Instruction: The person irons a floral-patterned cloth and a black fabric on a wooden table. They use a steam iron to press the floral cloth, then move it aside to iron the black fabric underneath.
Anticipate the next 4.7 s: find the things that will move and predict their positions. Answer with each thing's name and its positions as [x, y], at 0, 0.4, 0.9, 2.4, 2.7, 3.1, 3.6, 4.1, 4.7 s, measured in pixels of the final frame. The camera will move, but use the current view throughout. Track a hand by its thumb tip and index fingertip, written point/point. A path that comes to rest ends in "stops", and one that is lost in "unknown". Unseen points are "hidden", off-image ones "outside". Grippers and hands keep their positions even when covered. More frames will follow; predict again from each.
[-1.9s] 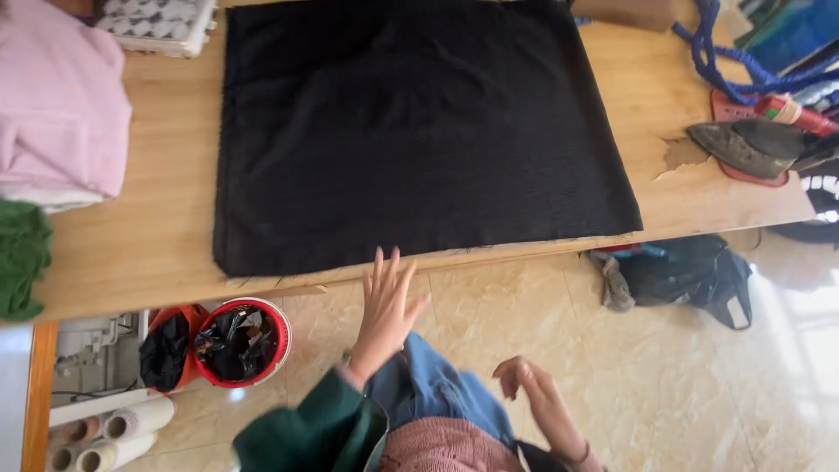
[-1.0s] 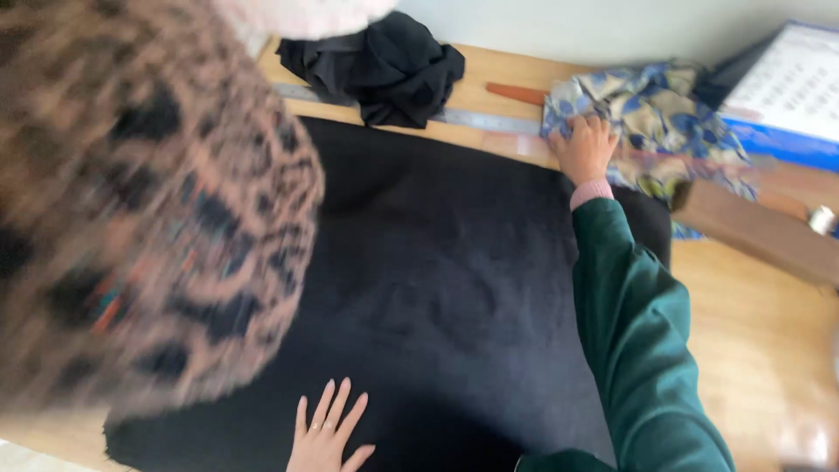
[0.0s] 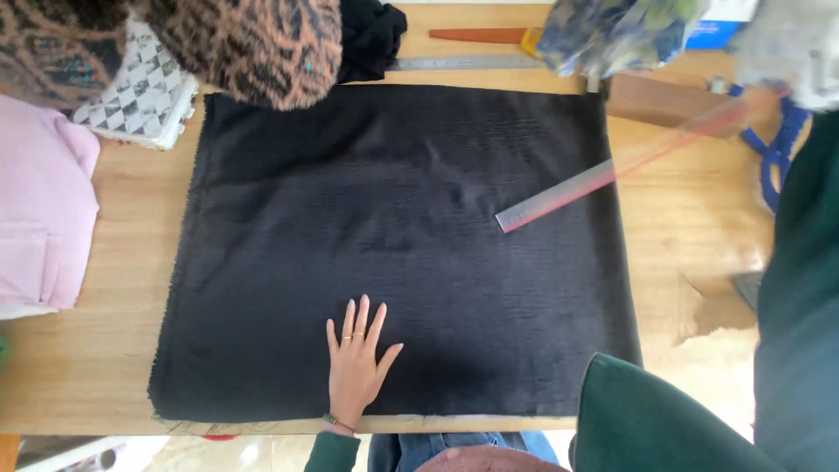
blue and white floral cloth: [586, 94] [495, 340] [416, 336] [419, 344] [401, 357] [405, 403] [443, 378] [540, 253] [460, 296]
clear ruler with red edge: [614, 129] [651, 160] [651, 160] hidden hidden hidden hidden hidden hidden
left hand: [403, 345]/[383, 306] [402, 345]/[383, 317] [309, 380]/[304, 377] [329, 416]/[324, 417] [280, 437]/[280, 442] outside/[269, 442] [271, 351]/[250, 314] [256, 253]/[230, 243] [338, 382]/[331, 376]

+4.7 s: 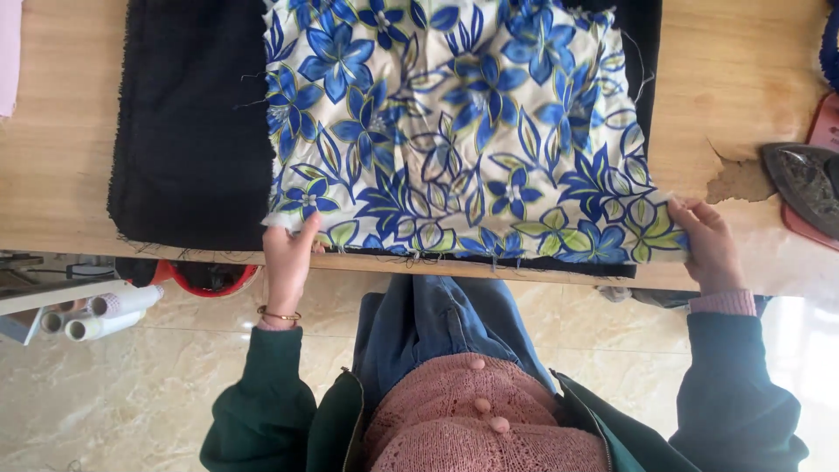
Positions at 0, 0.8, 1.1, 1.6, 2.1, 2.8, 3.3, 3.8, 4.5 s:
blue and white floral cloth: [459, 131] [444, 145] [458, 144] [452, 157] stops
steam iron with blue hose: [805, 184] [805, 184] [805, 184] [805, 184] [805, 184] outside [706, 191] [486, 131] [447, 159]
left hand: [318, 214]/[311, 211] [438, 178]/[438, 174] [445, 169]/[437, 148] [431, 157]/[421, 122] [476, 171]/[449, 124] [621, 248]/[627, 194] [541, 292]/[529, 241] [521, 303]/[520, 267] [495, 291]/[484, 256]
right hand: [670, 203]/[672, 210] [609, 108]/[628, 96] [650, 88]/[661, 90] [522, 175]/[542, 139] [763, 252]/[824, 229] outside [669, 197]/[694, 145] [453, 140]/[481, 102] [416, 171]/[448, 124]

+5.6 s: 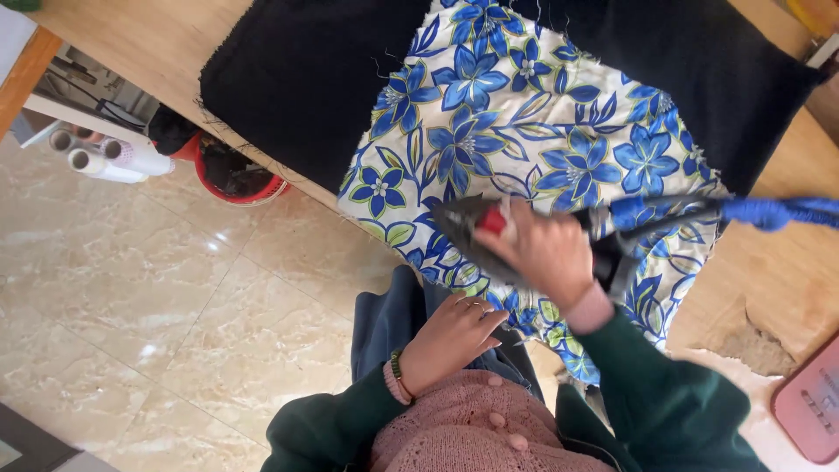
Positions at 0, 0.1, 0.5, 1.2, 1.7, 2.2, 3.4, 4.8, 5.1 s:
steam iron with blue hose: [524, 243] [529, 253] [536, 145] [633, 202] [572, 267] [489, 214] [449, 204] [460, 132] [454, 196]
left hand: [499, 342]/[506, 312] [498, 339]/[503, 310] [493, 349]/[502, 320] [540, 317]/[553, 280] [503, 354]/[514, 311] [490, 351]/[496, 313] [471, 343]/[475, 307] [474, 295]/[469, 254] [465, 306]/[463, 271]
right hand: [473, 235]/[514, 216] [478, 247]/[518, 231] [484, 117]/[529, 95] [586, 178]/[639, 162] [512, 258]/[560, 242] [425, 207]/[469, 180] [391, 198]/[433, 166] [406, 108]/[449, 73] [389, 194]/[435, 163]

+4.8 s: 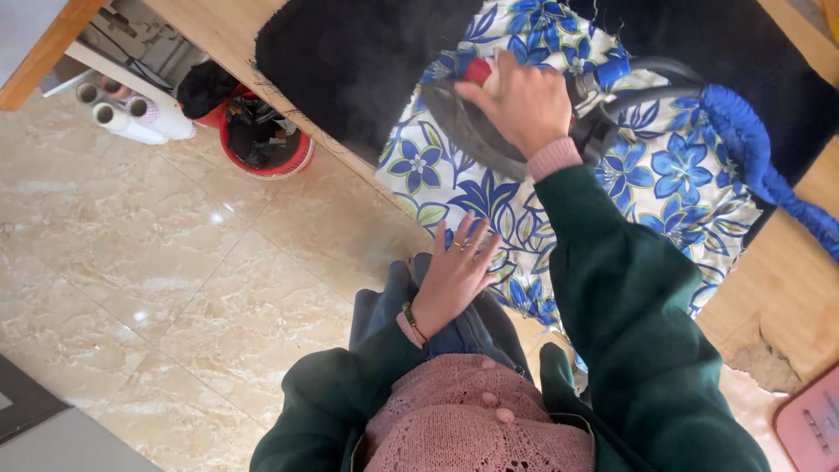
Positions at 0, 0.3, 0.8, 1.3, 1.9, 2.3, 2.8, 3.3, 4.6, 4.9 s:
steam iron with blue hose: [509, 118] [500, 178] [487, 153] [488, 154] [484, 210] [518, 107] [531, 133] [595, 226] [636, 318] [638, 320]
left hand: [499, 282]/[500, 240] [490, 292]/[492, 256] [484, 309]/[491, 272] [485, 311]/[492, 275] [485, 307]/[495, 273] [507, 259]/[500, 207] [489, 245]/[475, 199] [510, 268]/[502, 224] [519, 316]/[531, 275] [520, 316]/[532, 276]
right hand: [460, 88]/[504, 59] [437, 168]/[483, 144] [431, 134]/[476, 110] [432, 131]/[479, 107] [429, 203]/[466, 180] [461, 79]/[511, 50] [481, 109]/[527, 85] [550, 203]/[598, 192] [592, 306]/[639, 314] [594, 305]/[639, 314]

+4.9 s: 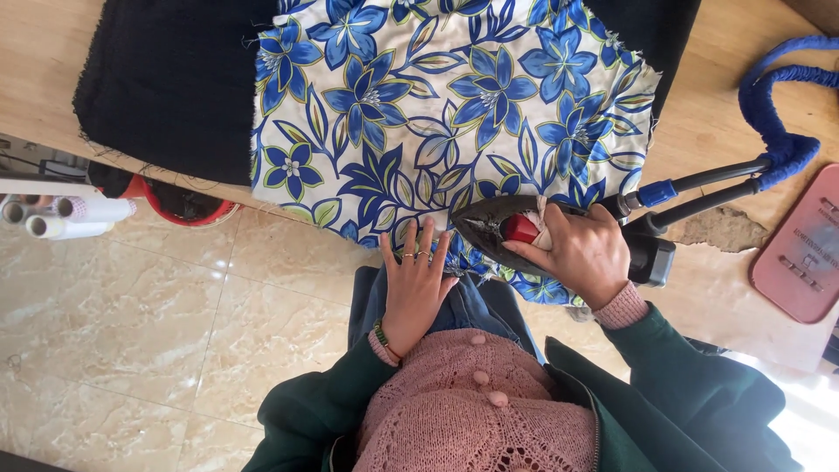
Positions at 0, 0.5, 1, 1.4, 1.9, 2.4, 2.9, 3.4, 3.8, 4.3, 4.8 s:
blue and white floral cloth: [452, 134] [452, 134] [452, 134] [452, 134] [452, 134] [452, 134] [452, 134] [452, 134] [452, 134] [452, 134] [454, 169]
steam iron with blue hose: [553, 240] [584, 164] [605, 71] [595, 137] [568, 229] [567, 229] [516, 201] [485, 119] [486, 118] [481, 109] [480, 109]
left hand: [457, 275]/[449, 232] [452, 274]/[449, 231] [465, 280]/[453, 235] [486, 298]/[491, 253] [476, 308]/[484, 269] [472, 309]/[481, 269] [468, 302]/[474, 267] [436, 307]/[435, 269] [413, 290]/[415, 260] [352, 106]/[355, 82] outside
right hand: [506, 242]/[554, 233] [533, 147]/[588, 132] [569, 19]/[617, 7] [547, 112]/[587, 86] [520, 227]/[564, 211] [518, 229]/[563, 217] [463, 201]/[508, 183] [427, 94]/[482, 72] [439, 97]/[487, 77] [432, 98]/[482, 85] [432, 108]/[480, 87]

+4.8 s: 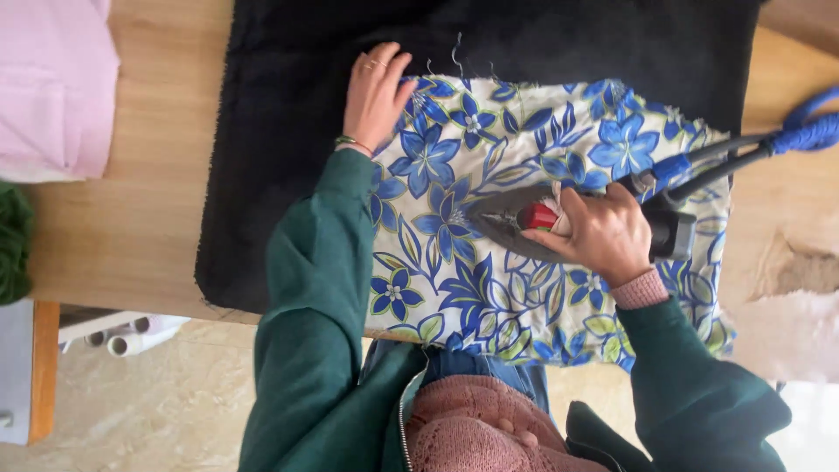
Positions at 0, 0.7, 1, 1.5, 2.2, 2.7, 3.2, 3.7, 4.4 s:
blue and white floral cloth: [531, 256] [536, 237] [538, 242] [527, 245] [535, 235] [520, 225] [520, 216] stops
steam iron with blue hose: [574, 226] [580, 249] [578, 274] [535, 201] [498, 195] [468, 155] [458, 140] [459, 134] [497, 128]
left hand: [416, 78]/[407, 57] [483, 277]/[475, 278] [463, 245]/[469, 241] [413, 136]/[414, 123] [375, 89]/[367, 91] [355, 103]/[351, 95] [432, 264]/[410, 224] [434, 263]/[406, 222] [445, 246]/[410, 204]
right hand: [527, 231]/[567, 202] [524, 249]/[572, 233] [526, 286]/[573, 272] [483, 201]/[528, 178] [446, 201]/[481, 156] [410, 141]/[451, 107] [389, 134]/[433, 95] [397, 108]/[440, 73] [436, 97]/[488, 71]

